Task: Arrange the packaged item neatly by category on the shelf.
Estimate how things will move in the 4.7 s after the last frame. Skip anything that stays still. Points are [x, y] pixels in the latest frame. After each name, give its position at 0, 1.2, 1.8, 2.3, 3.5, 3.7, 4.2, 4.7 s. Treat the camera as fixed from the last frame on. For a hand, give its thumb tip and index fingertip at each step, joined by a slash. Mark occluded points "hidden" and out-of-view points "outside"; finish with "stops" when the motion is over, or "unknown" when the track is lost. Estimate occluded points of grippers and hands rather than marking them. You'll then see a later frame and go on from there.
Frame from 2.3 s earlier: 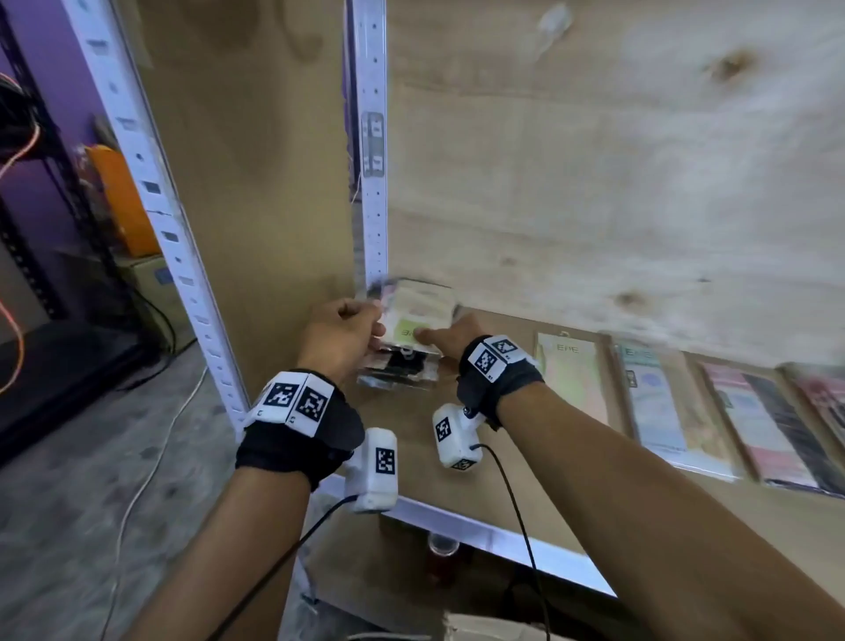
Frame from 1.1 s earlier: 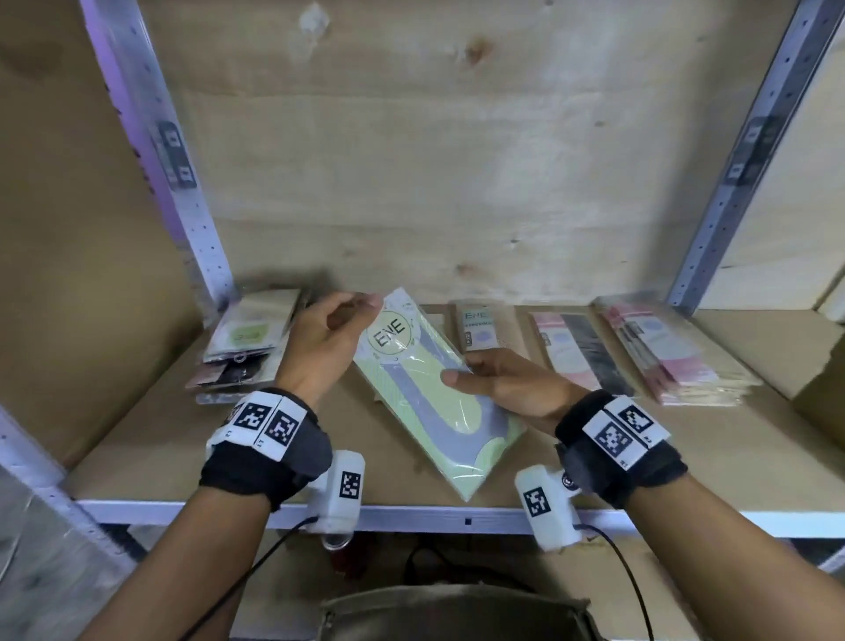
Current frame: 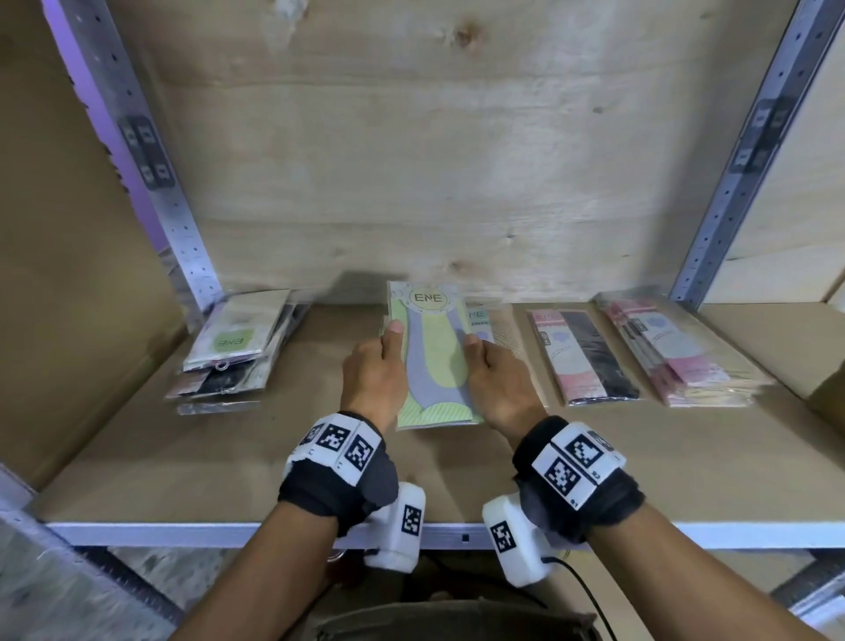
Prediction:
green packet of grey liner socks: [433, 354] [399, 354] [353, 355] [353, 355] hidden hidden hidden hidden
green packet of white liner socks: [239, 328] [239, 328] [239, 328] [198, 331] [387, 375] [407, 365] [432, 345] [414, 337]
left hand: [390, 317]/[390, 371] [390, 385]/[383, 379] [264, 322]/[275, 321] [142, 354]/[156, 332] [344, 306]/[352, 327] [356, 302]/[375, 318] [394, 317]/[388, 371] [379, 309]/[374, 354]
right hand: [469, 329]/[469, 370] [426, 367]/[442, 357] [345, 318]/[348, 320] [240, 353]/[271, 342] [420, 334]/[410, 380] [444, 327]/[424, 334] [472, 319]/[453, 343] [426, 347]/[435, 351]

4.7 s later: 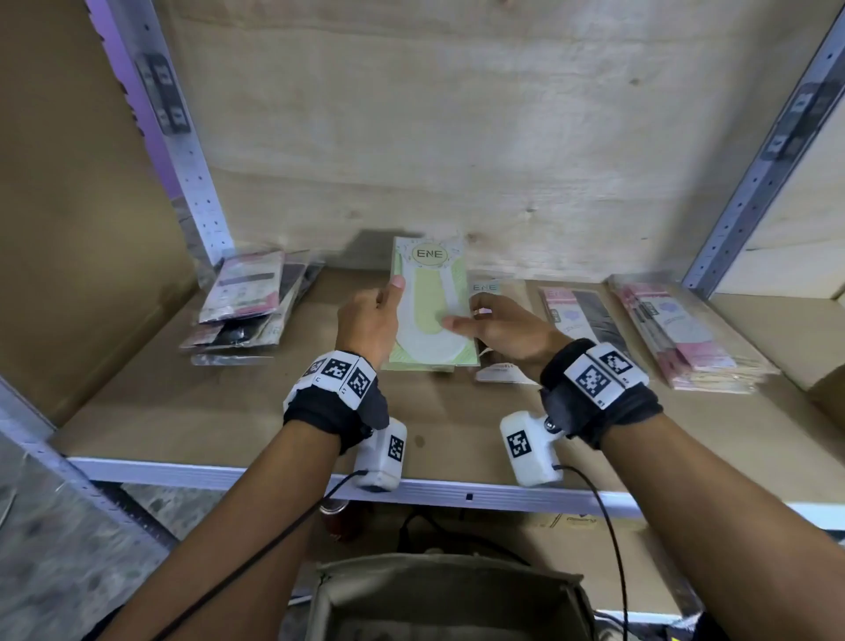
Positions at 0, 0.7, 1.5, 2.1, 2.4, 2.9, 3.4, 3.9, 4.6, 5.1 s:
green packet of white liner socks: [432, 303] [416, 318] stops
pink packet of black stockings: [244, 286] [244, 286] [244, 286] [238, 285] [254, 294] [311, 307] [410, 366] [436, 352] [495, 328] [498, 327]
left hand: [397, 273]/[389, 318] [403, 341]/[390, 334] [344, 295]/[333, 284] [167, 296]/[177, 294] [194, 299]/[197, 300] [298, 302]/[307, 297] [336, 260]/[344, 281] [365, 269]/[371, 276] [383, 267]/[427, 309] [477, 300]/[483, 335]
right hand: [443, 314]/[450, 319] [419, 340]/[445, 326] [396, 302]/[416, 293] [250, 308]/[279, 305] [287, 306]/[293, 297] [351, 349]/[355, 312] [439, 336]/[440, 360] [482, 325]/[490, 354] [539, 312]/[534, 336] [551, 314]/[546, 338]

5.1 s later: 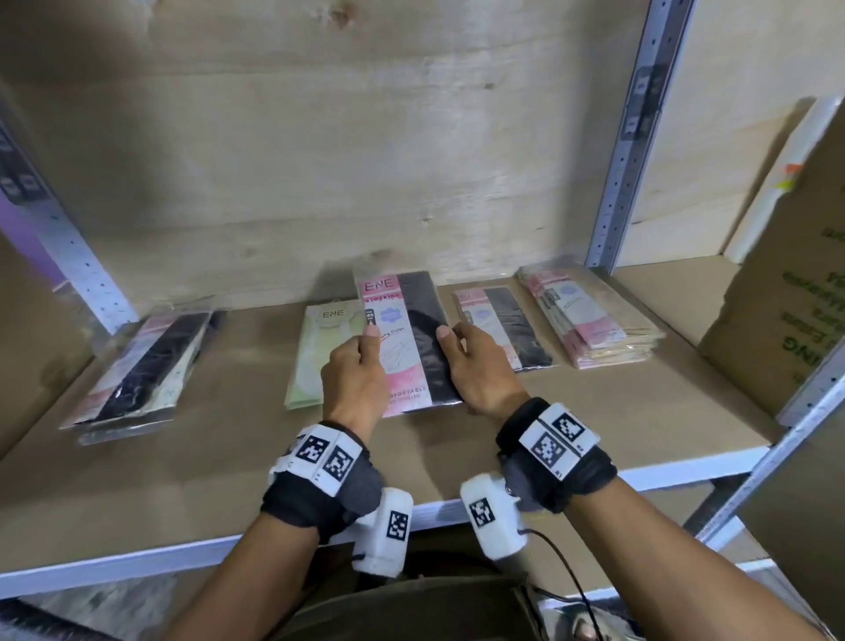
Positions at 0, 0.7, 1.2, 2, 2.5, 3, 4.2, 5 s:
pink packet of black stockings: [408, 341] [489, 315] [498, 324] stops
pink packet of black stockings: [143, 366] [143, 366] [143, 366] [143, 366] [149, 364] [220, 398] [384, 378] [354, 393]
left hand: [368, 321]/[384, 354] [477, 334]/[470, 333] [488, 349]/[474, 343] [131, 350]/[133, 364] [29, 391]/[23, 409] [95, 371]/[99, 384] [286, 301]/[310, 333] [268, 333]/[274, 361]
right hand: [442, 322]/[445, 346] [519, 335]/[528, 330] [527, 345]/[540, 339] [247, 356]/[248, 365] [148, 381]/[194, 366] [238, 384]/[251, 384] [389, 340]/[416, 361] [363, 358]/[386, 378]

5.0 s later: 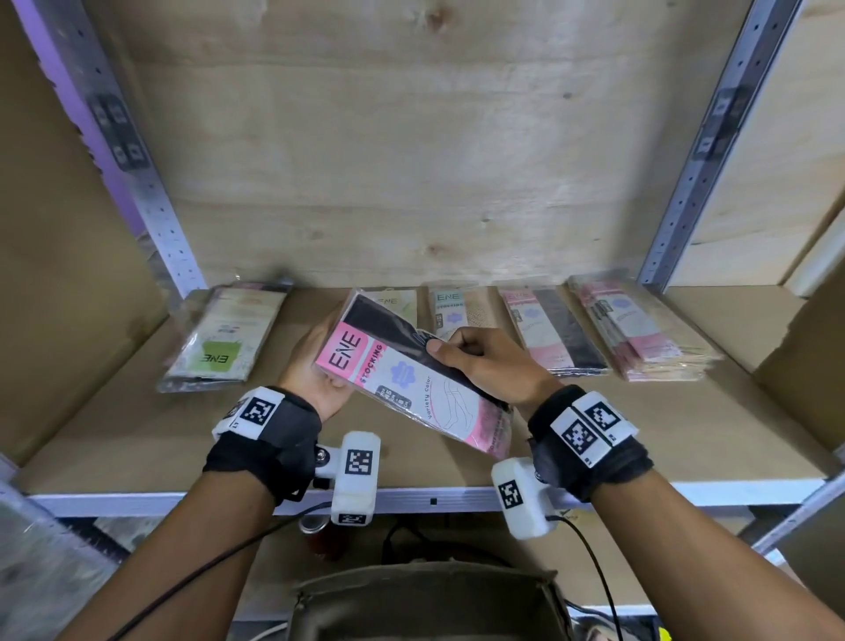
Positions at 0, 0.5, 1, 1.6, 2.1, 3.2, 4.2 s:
pink packet of black stockings: [416, 374] [420, 354] [412, 331] [467, 317] [543, 299] [552, 320] [552, 320]
green packet of beige liner socks: [228, 333] [228, 333] [228, 333] [228, 333] [228, 333] [228, 333] [255, 349]
left hand: [344, 309]/[353, 334] [295, 290]/[339, 315] [377, 317]/[391, 336] [463, 334]/[459, 326] [544, 329]/[527, 320] [338, 301]/[337, 314] [201, 355]/[209, 323]
right hand: [427, 342]/[445, 365] [441, 328]/[449, 355] [445, 314]/[446, 334] [497, 301]/[496, 318] [575, 321]/[590, 306] [474, 332]/[472, 340] [285, 353]/[285, 348]

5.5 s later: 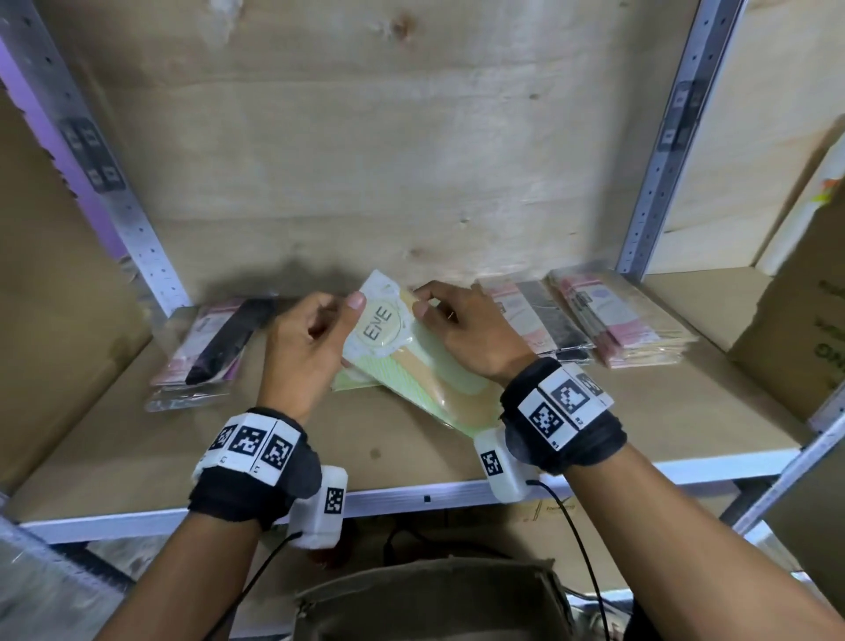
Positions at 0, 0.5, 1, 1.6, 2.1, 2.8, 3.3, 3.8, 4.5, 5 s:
green packet of beige liner socks: [420, 357] [419, 376] [423, 379] [417, 340] [395, 325] [370, 308] [368, 335] [367, 316] stops
pink packet of black stockings: [211, 342] [211, 342] [211, 342] [211, 342] [211, 342] [211, 342] [211, 342] [211, 342] [182, 340] [199, 348]
left hand: [354, 296]/[355, 321] [338, 302]/[342, 354] [342, 304]/[327, 368] [376, 321]/[384, 371] [346, 310]/[366, 338] [346, 339]/[338, 320] [351, 364]/[342, 352] [323, 338]/[316, 336] [123, 341]/[133, 339] [146, 348]/[149, 348]
right hand: [421, 302]/[412, 307] [409, 325]/[440, 358] [416, 333]/[446, 358] [441, 324]/[443, 326] [432, 333]/[432, 323] [398, 338]/[405, 318] [389, 355]/[408, 332] [389, 336]/[401, 320] [189, 357]/[214, 357] [242, 360]/[249, 352]

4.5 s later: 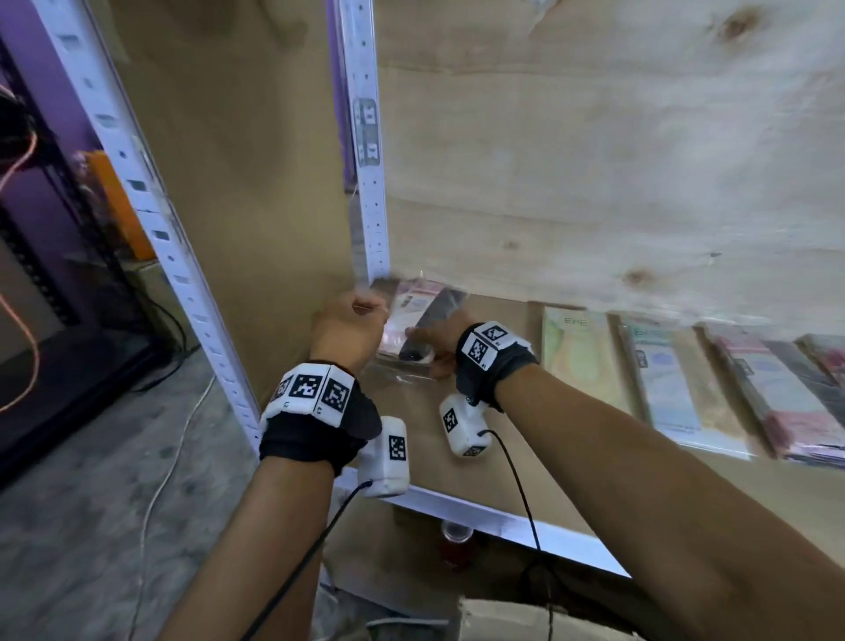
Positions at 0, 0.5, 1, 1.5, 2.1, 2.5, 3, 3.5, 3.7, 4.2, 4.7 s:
pink packet of black stockings: [419, 319] [434, 330] [544, 395] [591, 377] [610, 374] [617, 371] [620, 372] [633, 328] [631, 338] [711, 320] [803, 385]
left hand: [378, 308]/[388, 309] [391, 319]/[396, 320] [473, 290]/[468, 307] [533, 286]/[531, 329] [562, 300]/[550, 331] [579, 299]/[543, 339] [572, 289]/[551, 330] [552, 294]/[557, 317] [645, 400]/[630, 385] [716, 371]/[711, 352] [818, 414]/[791, 409]
right hand: [407, 334]/[425, 339] [457, 350]/[466, 345] [645, 416]/[622, 390] [690, 392]/[671, 388] [686, 381]/[681, 377] [687, 370]/[683, 367] [685, 375]/[677, 373] [704, 357]/[710, 348] [685, 366]/[703, 361] [785, 380]/[794, 353] outside

